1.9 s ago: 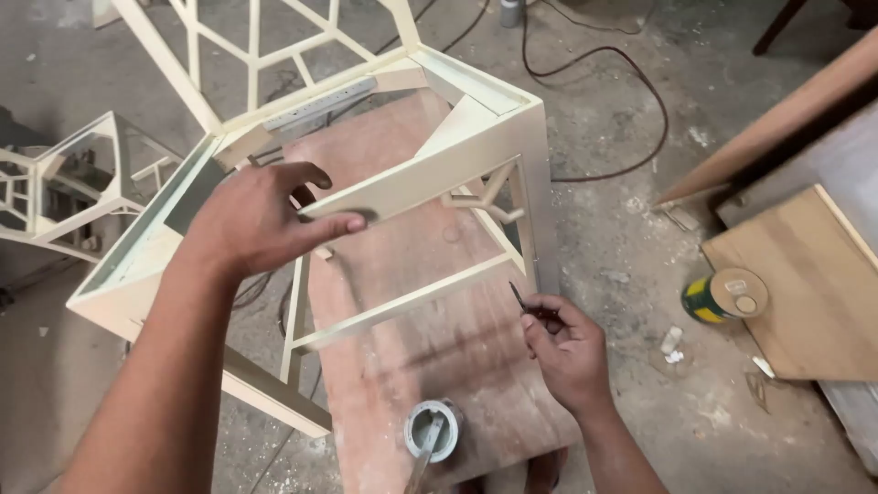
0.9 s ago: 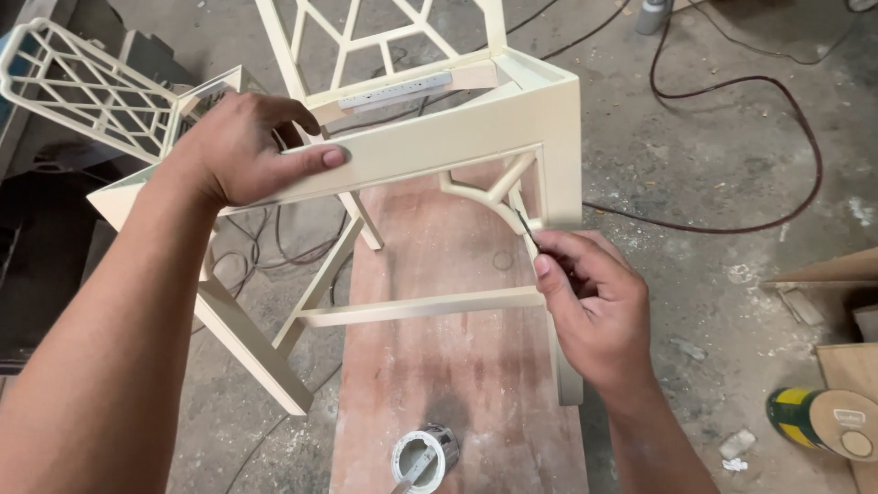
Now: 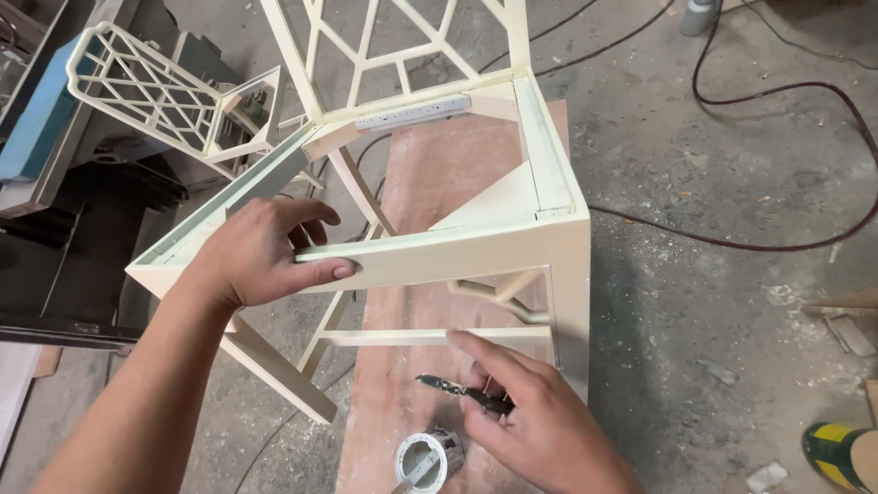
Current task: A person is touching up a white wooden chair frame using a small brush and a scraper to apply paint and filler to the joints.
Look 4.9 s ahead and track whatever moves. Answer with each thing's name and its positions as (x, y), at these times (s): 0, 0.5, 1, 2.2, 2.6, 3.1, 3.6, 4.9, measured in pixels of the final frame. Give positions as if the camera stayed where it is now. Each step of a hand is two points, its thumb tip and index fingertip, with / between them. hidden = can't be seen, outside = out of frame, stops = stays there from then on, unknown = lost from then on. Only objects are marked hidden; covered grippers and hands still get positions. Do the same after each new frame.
white wooden chair frame: (391, 258) (387, 263) (383, 223) (383, 234) (386, 241) (385, 242) (384, 244) (383, 250)
thin dark metal scraper: (473, 395) (486, 376) (458, 335) (449, 353) (431, 342) (435, 354) (459, 361) (525, 410)
left hand: (351, 271)/(337, 224) (351, 273)/(338, 230) (350, 233)/(334, 206) (347, 246)/(337, 218) (349, 252)/(339, 225) (348, 255)/(339, 225) (347, 257)/(342, 219) (345, 264)/(339, 219)
right hand: (468, 405)/(448, 335) (484, 372)/(485, 339) (465, 320)/(478, 285) (454, 319)/(465, 301) (447, 306)/(446, 295) (445, 310)/(446, 297) (460, 326)/(459, 314) (512, 378)/(501, 353)

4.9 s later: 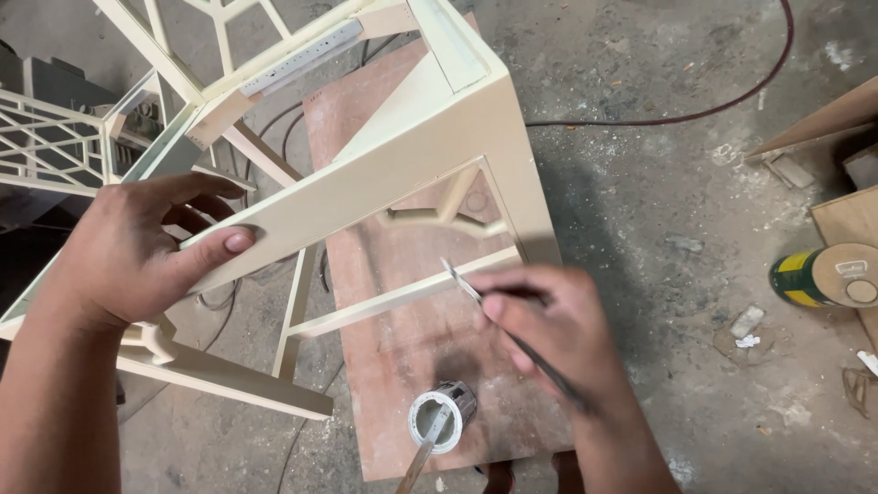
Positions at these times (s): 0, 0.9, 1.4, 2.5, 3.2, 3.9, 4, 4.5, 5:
white wooden chair frame: (302, 213) (288, 174) (276, 147) (277, 151) (278, 154) (274, 123) (271, 123) (264, 109) (266, 101)
thin dark metal scraper: (510, 333) (500, 267) (490, 235) (480, 243) (494, 248) (471, 214) (464, 214) (447, 184) (469, 189)
left hand: (254, 238)/(239, 193) (242, 190)/(226, 176) (234, 157)/(218, 149) (236, 169)/(225, 156) (237, 171)/(228, 165) (225, 147)/(216, 132) (221, 148)/(219, 132) (222, 128)/(219, 120) (220, 121)/(224, 121)
right hand: (487, 305)/(469, 284) (494, 269)/(497, 247) (486, 242)/(487, 211) (468, 254)/(478, 213) (485, 258)/(492, 227) (463, 227)/(480, 213) (459, 220)/(470, 209) (444, 186)/(466, 180) (462, 203)/(482, 184)

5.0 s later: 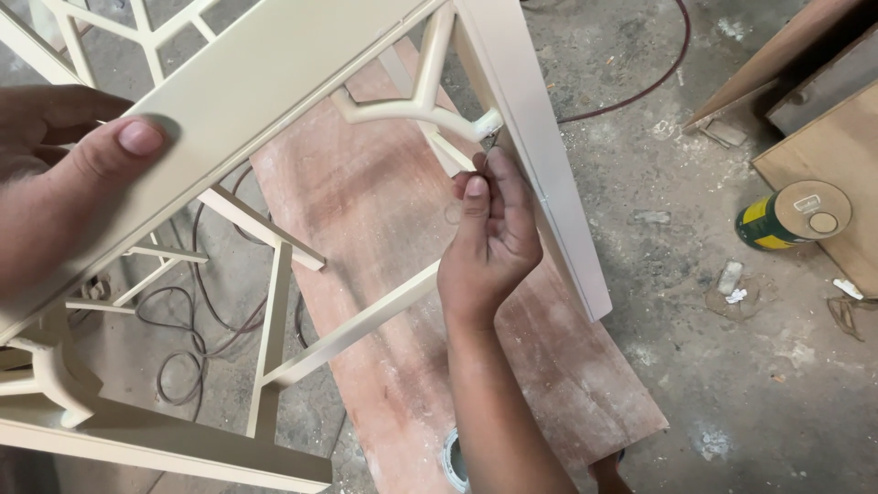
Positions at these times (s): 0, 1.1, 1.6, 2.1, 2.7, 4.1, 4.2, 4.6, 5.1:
white wooden chair frame: (219, 99) (204, 89) (197, 81) (186, 75) (185, 74) (270, 175) (283, 200) (427, 394) (499, 484)
thin dark metal scraper: (481, 165) (475, 171) (466, 154) (466, 154) (465, 148) (554, 260) (565, 270) (634, 436) (637, 432)
left hand: (163, 122)/(166, 137) (154, 107)/(159, 140) (146, 94)/(148, 162) (136, 87)/(134, 144) (128, 89)/(138, 131) (220, 190)/(205, 174) (236, 227)/(228, 226) (422, 455)/(355, 438) outside
right hand: (477, 182)/(496, 155) (470, 187)/(479, 159) (461, 162)/(484, 140) (461, 165)/(485, 140) (458, 160)/(485, 135) (554, 224)/(551, 238) (568, 233)/(561, 246) (629, 396)/(623, 405) (642, 424)/(630, 430)

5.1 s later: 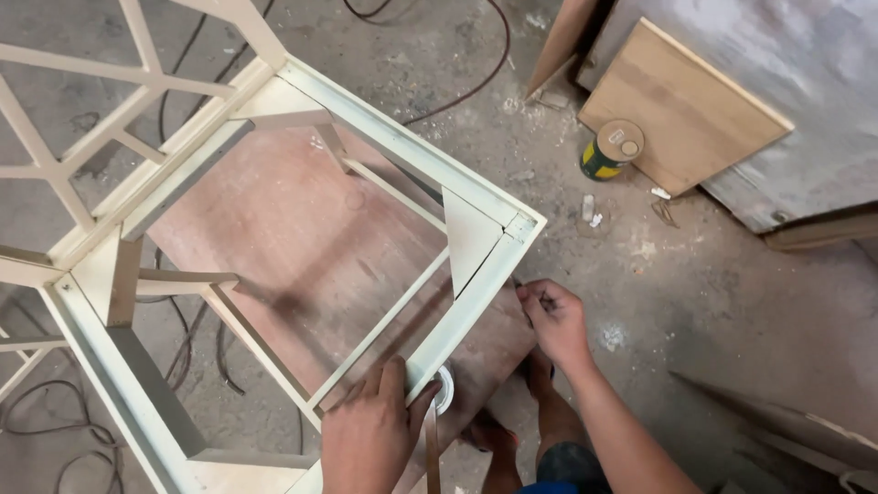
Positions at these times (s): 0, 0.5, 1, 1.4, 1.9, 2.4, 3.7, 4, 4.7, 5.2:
white wooden chair frame: (432, 354) (438, 352) (440, 350) (438, 347) (439, 348) (439, 346) (441, 354) (441, 354) (407, 396) (407, 396)
thin dark metal scraper: (524, 299) (521, 293) (518, 314) (513, 309) (512, 316) (514, 321) (515, 314) (519, 316) (550, 425) (506, 430)
long wooden-handled spatula: (432, 453) (432, 453) (432, 453) (432, 453) (432, 453) (432, 453) (432, 453) (432, 453) (432, 453) outside
left hand: (439, 384)/(394, 390) (444, 381)/(403, 381) (442, 382)/(404, 381) (441, 383)/(404, 379) (441, 384)/(405, 375) (440, 382)/(406, 375) (451, 388)/(406, 385) (451, 387)/(407, 382) outside/(419, 467) (437, 486)/(426, 463)
right hand: (525, 292)/(519, 299) (523, 279)/(519, 292) (518, 281)/(512, 296) (514, 281)/(510, 292) (516, 288)/(509, 298) (517, 285)/(513, 300) (516, 281)/(517, 296) (524, 282)/(516, 294) (545, 426)/(545, 435) (510, 437)/(498, 428)

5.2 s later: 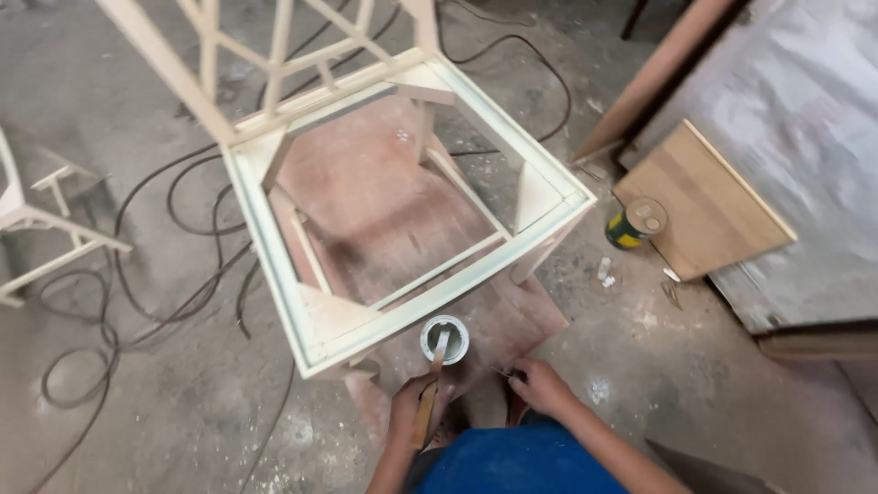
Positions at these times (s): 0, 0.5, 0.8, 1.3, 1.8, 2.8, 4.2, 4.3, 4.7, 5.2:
white wooden chair frame: (453, 285) (453, 285) (453, 285) (453, 285) (453, 285) (453, 285) (470, 239) (455, 202) (429, 103) (402, 58)
thin dark metal scraper: (510, 375) (515, 356) (500, 339) (472, 343) (473, 339) (467, 344) (639, 367) (632, 367) (606, 305) (570, 184)
long wooden-handled spatula: (431, 388) (445, 421) (451, 441) (455, 455) (455, 455) (453, 459) (437, 382) stops
left hand: (450, 387)/(441, 376) (451, 420)/(460, 416) (464, 444)/(457, 430) (460, 461)/(457, 448) (460, 459)/(452, 445) (459, 457)/(451, 444) (478, 262)/(434, 272) (464, 232)/(415, 250) (422, 101)/(368, 127) (391, 50)/(337, 77)
right hand: (513, 379)/(504, 373) (517, 359)/(509, 359) (494, 342)/(486, 338) (475, 344)/(465, 344) (475, 338)/(464, 340) (470, 341)/(461, 346) (636, 369)/(625, 367) (633, 370)/(622, 367) (604, 302)/(605, 311) (571, 186)/(567, 188)

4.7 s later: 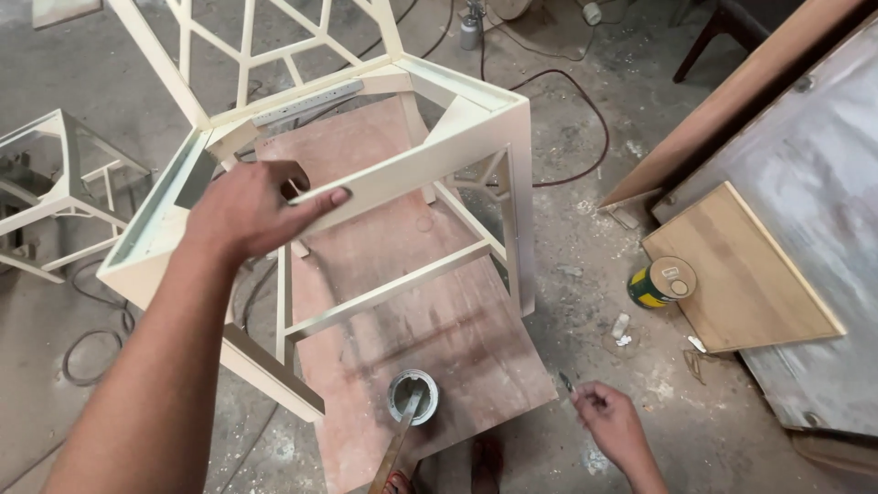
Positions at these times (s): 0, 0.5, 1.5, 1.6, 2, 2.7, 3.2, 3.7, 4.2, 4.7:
white wooden chair frame: (364, 188) (338, 141) (308, 66) (308, 62) (301, 59) (309, 82) (309, 88) (309, 90) (312, 101) (315, 103)
thin dark metal scraper: (576, 398) (539, 269) (453, 164) (450, 169) (399, 156) (464, 148) (455, 151) (453, 157) (456, 177) (449, 176)
left hand: (346, 191)/(305, 202) (324, 134)/(280, 149) (284, 58)/(269, 34) (283, 55)/(267, 29) (273, 47)/(224, 73) (283, 69)/(235, 99) (289, 74)/(247, 101) (292, 78)/(246, 107) (296, 86)/(251, 108) (295, 89)/(252, 112)
right hand: (574, 395)/(574, 404) (538, 272)/(536, 272) (450, 168)/(454, 150) (447, 160)/(452, 142) (396, 165)/(450, 82) (460, 155)/(466, 135) (450, 161)/(460, 134) (448, 159)/(457, 135) (456, 159)/(466, 138) (448, 165)/(457, 140)

